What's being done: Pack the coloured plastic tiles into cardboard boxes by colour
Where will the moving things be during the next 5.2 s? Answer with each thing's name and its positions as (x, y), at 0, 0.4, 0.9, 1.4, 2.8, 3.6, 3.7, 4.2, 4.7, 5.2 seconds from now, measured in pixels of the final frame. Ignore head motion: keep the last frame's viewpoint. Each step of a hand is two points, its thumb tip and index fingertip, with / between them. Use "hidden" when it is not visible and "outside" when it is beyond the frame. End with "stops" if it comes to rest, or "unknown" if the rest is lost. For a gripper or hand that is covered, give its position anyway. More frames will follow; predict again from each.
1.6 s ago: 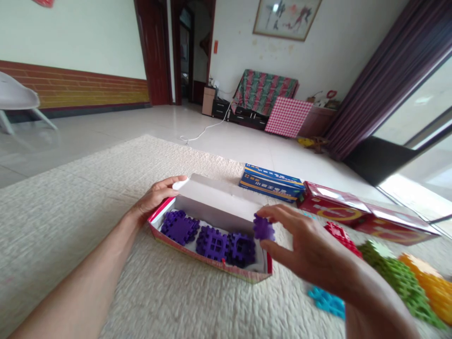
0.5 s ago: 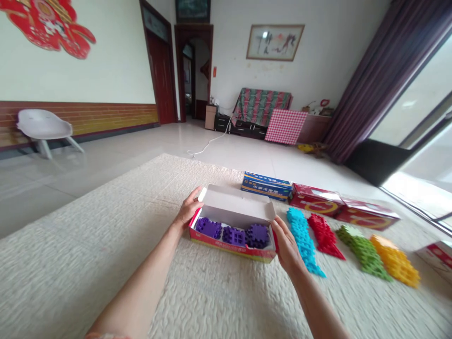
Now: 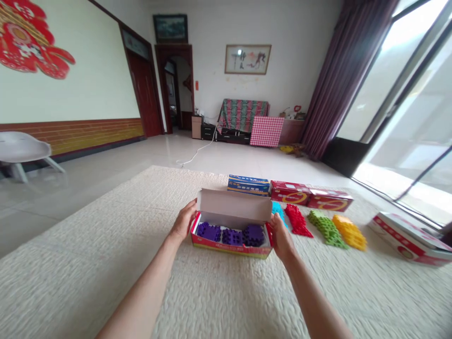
red and green cardboard box: (232, 233) (233, 235) (232, 236) (232, 239) (232, 239) (213, 204) (209, 197) (203, 181) stops
left hand: (198, 205)/(203, 197) (200, 209)/(200, 204) (202, 218)/(202, 211) (197, 219)/(200, 213) (197, 228)/(200, 226) (191, 207)/(188, 204) (189, 200)/(186, 198) (188, 186)/(182, 186) (206, 201)/(203, 194) (242, 182)/(245, 183)
right hand: (276, 213)/(261, 210) (271, 217)/(262, 214) (273, 227)/(268, 220) (270, 240)/(264, 228) (270, 241)/(270, 228) (235, 225)/(240, 210) (230, 215)/(233, 201) (221, 203)/(222, 190) (240, 223)/(235, 212) (266, 191)/(261, 185)

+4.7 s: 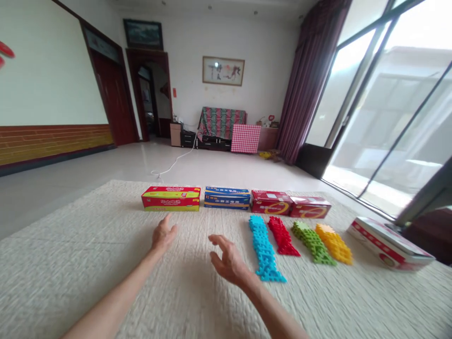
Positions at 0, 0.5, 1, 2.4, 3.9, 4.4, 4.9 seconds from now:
blue cardboard box: (227, 198) (232, 197) (230, 196) (215, 266) (216, 270) stops
left hand: (175, 224)/(172, 214) (219, 196)/(222, 196) (220, 198)/(222, 199) (183, 274)/(195, 250) (182, 236)/(183, 223) (178, 258)/(187, 243) (164, 257)/(174, 244)
right hand: (215, 252)/(209, 238) (246, 204)/(240, 198) (245, 196)/(242, 197) (246, 274)/(236, 256) (240, 243)/(243, 254) (257, 255)/(253, 244) (259, 261)/(256, 252)

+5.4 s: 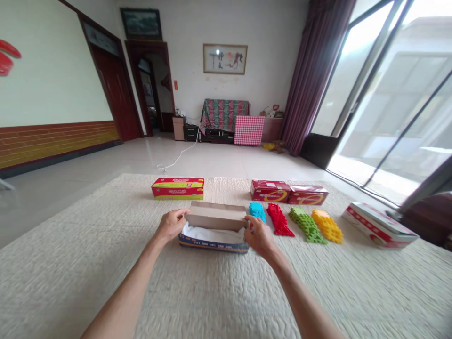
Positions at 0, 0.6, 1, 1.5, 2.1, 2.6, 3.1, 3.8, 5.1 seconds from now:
blue cardboard box: (214, 234) (219, 220) (218, 220) (215, 222) stops
pair of blue triangular tiles: (267, 252) (267, 252) (267, 252) (267, 252) (267, 254) (271, 268) stops
blue square frame tile: hidden hidden (263, 243) (263, 243) (263, 243) (263, 243) (262, 244) (221, 212) (206, 222)
left hand: (183, 220)/(188, 213) (194, 203)/(196, 203) (194, 203)/(195, 202) (193, 203)/(194, 202) (194, 203)/(194, 202) (194, 203)/(194, 202) (194, 203)/(194, 202) (196, 205)/(199, 205) (191, 207)/(192, 204)
right hand: (250, 231)/(245, 219) (249, 216)/(247, 209) (255, 214)/(251, 209) (272, 236)/(266, 233) (271, 251)/(263, 241) (276, 260)/(271, 255) (267, 237)/(265, 235) (224, 206)/(224, 207) (268, 231)/(265, 229)

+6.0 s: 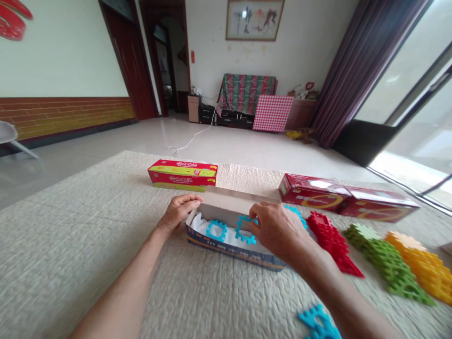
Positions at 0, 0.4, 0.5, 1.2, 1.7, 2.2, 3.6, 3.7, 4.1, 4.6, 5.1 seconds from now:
blue cardboard box: (234, 237) (233, 238) (232, 238) (234, 239) (234, 239) (233, 240) (235, 237) (235, 237) (234, 238) (230, 233) (227, 230)
blue square frame tile: (246, 230) (242, 237) (239, 238) (229, 239) (224, 238) hidden (232, 234) stops
blue square frame tile: hidden hidden hidden hidden hidden hidden (321, 225) (289, 223) (258, 244) (255, 239) (255, 239)
right hand: (254, 222)/(254, 222) (251, 229)/(252, 231) (250, 230)/(252, 232) (232, 233)/(223, 236) (228, 234)/(219, 236) (219, 233)/(205, 240) (327, 220)/(323, 214) (295, 218)/(292, 214) (268, 233)/(269, 236) (324, 239)/(321, 243) (314, 274)/(302, 250)

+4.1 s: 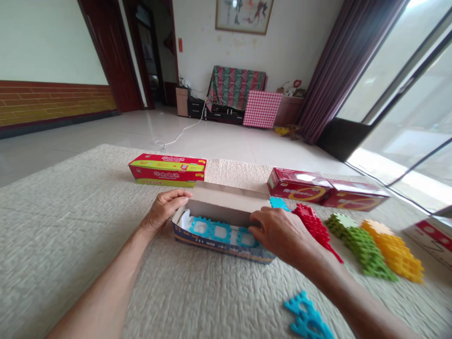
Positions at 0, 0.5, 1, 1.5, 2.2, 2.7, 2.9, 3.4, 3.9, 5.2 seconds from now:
blue cardboard box: (223, 234) (220, 228) (216, 226) (215, 227) (217, 226) (222, 228) (221, 229) (222, 228) (218, 228) (224, 234)
blue solid square tile: (293, 254) (293, 254) (293, 254) (292, 252) (285, 272) (289, 234) (255, 226) (248, 231) stops
blue solid square tile: hidden hidden hidden hidden hidden hidden hidden (289, 247) (289, 247) (214, 215)
right hand: (256, 227)/(258, 230) (310, 230)/(307, 234) (300, 264)/(289, 241) (302, 262)/(293, 244) (295, 289)/(281, 262) (299, 246)/(289, 224) (265, 234)/(255, 221) (279, 225)/(278, 218) (294, 256)/(290, 238) (212, 225)/(213, 207)

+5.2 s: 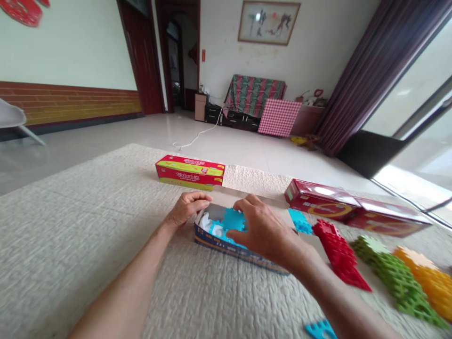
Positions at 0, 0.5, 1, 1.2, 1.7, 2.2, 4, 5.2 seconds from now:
blue cardboard box: (241, 240) (244, 241) (243, 240) (242, 240) (238, 233) (233, 232) (241, 236) (230, 229)
blue solid square tile: (234, 220) (219, 225) (222, 227) (217, 227) stops
blue four-hole window tile: hidden hidden hidden hidden (306, 257) (306, 257) hidden (230, 230)
left hand: (208, 203)/(211, 202) (208, 204)/(211, 202) (209, 204)/(212, 203) (208, 204)/(212, 202) (204, 202)/(206, 199) (204, 201)/(203, 198) (206, 202)/(208, 200) (201, 199)/(202, 197)
right hand: (233, 230)/(234, 213) (256, 211)/(258, 202) (237, 226)/(230, 235) (227, 224)/(222, 234) (325, 224)/(314, 220) (310, 268)/(306, 249) unknown

